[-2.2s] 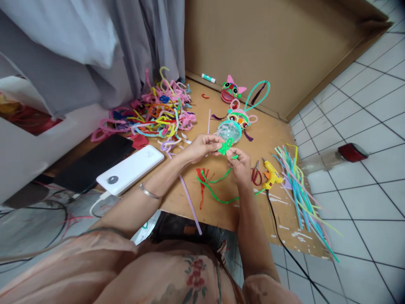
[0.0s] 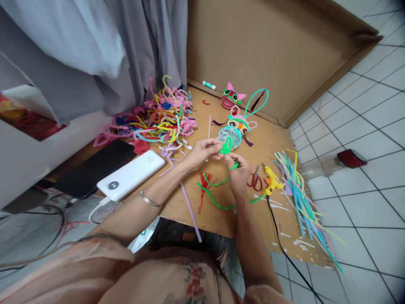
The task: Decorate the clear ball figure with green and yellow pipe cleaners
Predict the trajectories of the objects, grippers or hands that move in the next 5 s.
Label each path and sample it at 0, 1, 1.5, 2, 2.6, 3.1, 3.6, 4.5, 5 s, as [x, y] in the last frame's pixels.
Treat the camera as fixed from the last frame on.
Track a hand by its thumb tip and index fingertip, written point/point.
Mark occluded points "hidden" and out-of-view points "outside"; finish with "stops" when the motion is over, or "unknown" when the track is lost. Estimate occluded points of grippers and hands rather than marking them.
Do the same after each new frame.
left hand: [226, 147]/[223, 147] [229, 155]/[224, 150] [225, 149]/[219, 144] [228, 155]/[220, 150] [226, 152]/[218, 148] [228, 157]/[222, 151] [223, 163]/[224, 158] [224, 156]/[226, 156] [223, 155]/[222, 155]
right hand: [227, 156]/[225, 156] [226, 158]/[224, 161] [234, 154]/[230, 158] [226, 156]/[225, 166] [224, 158]/[224, 156] stops

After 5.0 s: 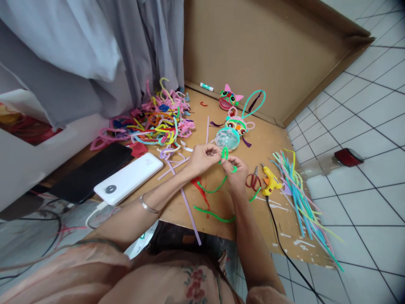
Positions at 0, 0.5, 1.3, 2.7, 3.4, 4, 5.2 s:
left hand: [221, 156]/[220, 157] [222, 156]/[222, 157] [221, 156]/[221, 154] [226, 153]/[220, 161] [221, 144]/[216, 152] [223, 146]/[217, 154] [228, 156]/[226, 153]
right hand: [222, 158]/[223, 160] [221, 158]/[224, 161] [221, 160]/[223, 162] [220, 159]/[223, 163] [230, 154]/[223, 158] [221, 158]/[221, 162] [226, 155]/[224, 164]

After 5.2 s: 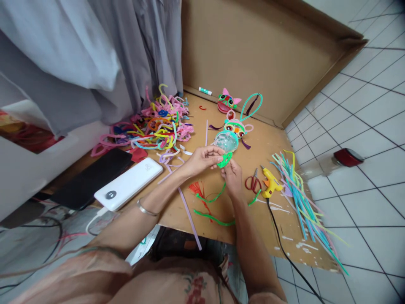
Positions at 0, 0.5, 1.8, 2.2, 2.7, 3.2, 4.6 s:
green pipe cleaner with folded loops: [226, 160] [223, 158] [224, 161] [221, 162] [220, 163] [218, 165] [220, 156]
left hand: [226, 160]/[224, 156] [224, 156]/[223, 155] [226, 159]/[224, 157] [225, 157]/[220, 161] [223, 157]/[220, 161] [224, 160]/[220, 162] [224, 151]/[218, 159]

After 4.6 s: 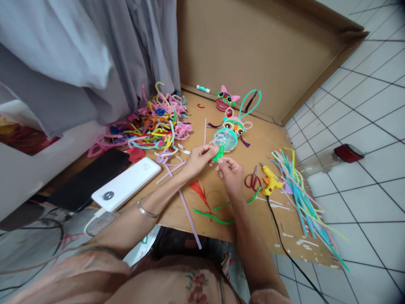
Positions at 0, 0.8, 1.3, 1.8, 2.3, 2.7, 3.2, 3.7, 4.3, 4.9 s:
green pipe cleaner with folded loops: [219, 155] [212, 152] [210, 154] [209, 156] [223, 159] [226, 162] [227, 161] [229, 161] [229, 163] [222, 150]
left hand: [222, 149]/[217, 158] [215, 148]/[210, 155] [215, 144]/[211, 150] [220, 150]/[213, 154] [226, 163]/[221, 164] [224, 170]/[226, 167] [229, 170]/[222, 169] [230, 170]/[222, 170] [229, 172]/[224, 171] [221, 153]/[220, 147]
right hand: [219, 159]/[217, 163] [212, 170]/[204, 167] [209, 169]/[199, 165] [209, 171]/[199, 167] [222, 160]/[222, 162] [229, 157]/[231, 157] [231, 157]/[233, 157] [234, 156]/[236, 155] [233, 154]/[236, 158] [225, 158]/[224, 162]

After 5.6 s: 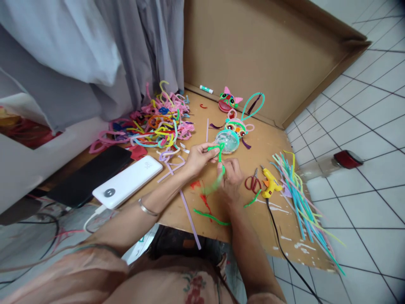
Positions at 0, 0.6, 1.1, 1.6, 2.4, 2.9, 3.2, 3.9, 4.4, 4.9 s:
green pipe cleaner with folded loops: [221, 154] [228, 168] [230, 166] [228, 162] [218, 149] [224, 163] [229, 164] [225, 156] stops
left hand: [223, 150]/[221, 149] [226, 175]/[225, 176] [229, 176]/[229, 172] [231, 170]/[226, 168] [221, 150]/[218, 146] [217, 166]/[221, 170] [230, 172]/[227, 169] [230, 162]/[225, 158] [226, 156]/[227, 161] [228, 156]/[226, 154]
right hand: [218, 166]/[215, 166] [229, 162]/[230, 161] [233, 159]/[236, 160] [232, 158]/[236, 160] [220, 163]/[218, 164] [221, 162]/[221, 163] [233, 156]/[232, 159] [226, 160]/[228, 163] [230, 158]/[235, 163] [230, 158]/[232, 164]

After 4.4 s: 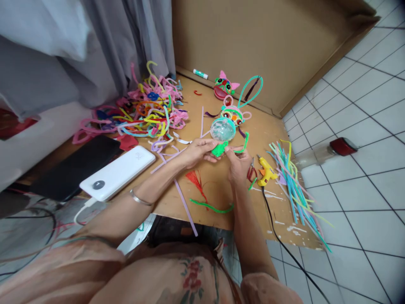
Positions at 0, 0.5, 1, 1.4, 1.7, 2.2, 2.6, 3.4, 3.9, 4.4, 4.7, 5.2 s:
green pipe cleaner with folded loops: [222, 149] [222, 147] [223, 146] [223, 145] [216, 139] [221, 142] [221, 143] [215, 139] [215, 143] [219, 153] [220, 153] [223, 153]
left hand: [221, 144]/[223, 150] [224, 145]/[222, 143] [226, 154]/[222, 149] [219, 151]/[216, 149] [218, 143]/[214, 141] [221, 148]/[219, 143] [223, 148]/[219, 145] [218, 139]/[212, 143] [216, 145]/[211, 149] [217, 159]/[217, 160] [223, 159]/[219, 159] [224, 161]/[220, 161]
right hand: [226, 147]/[232, 152] [226, 147]/[228, 153] [227, 146]/[229, 148] [231, 145]/[226, 145] [234, 144]/[227, 147] [222, 148]/[220, 145] [222, 149]/[219, 151] [215, 152]/[213, 149] [216, 153]/[212, 152] [224, 148]/[224, 148] [224, 147]/[225, 149] [226, 147]/[229, 147]

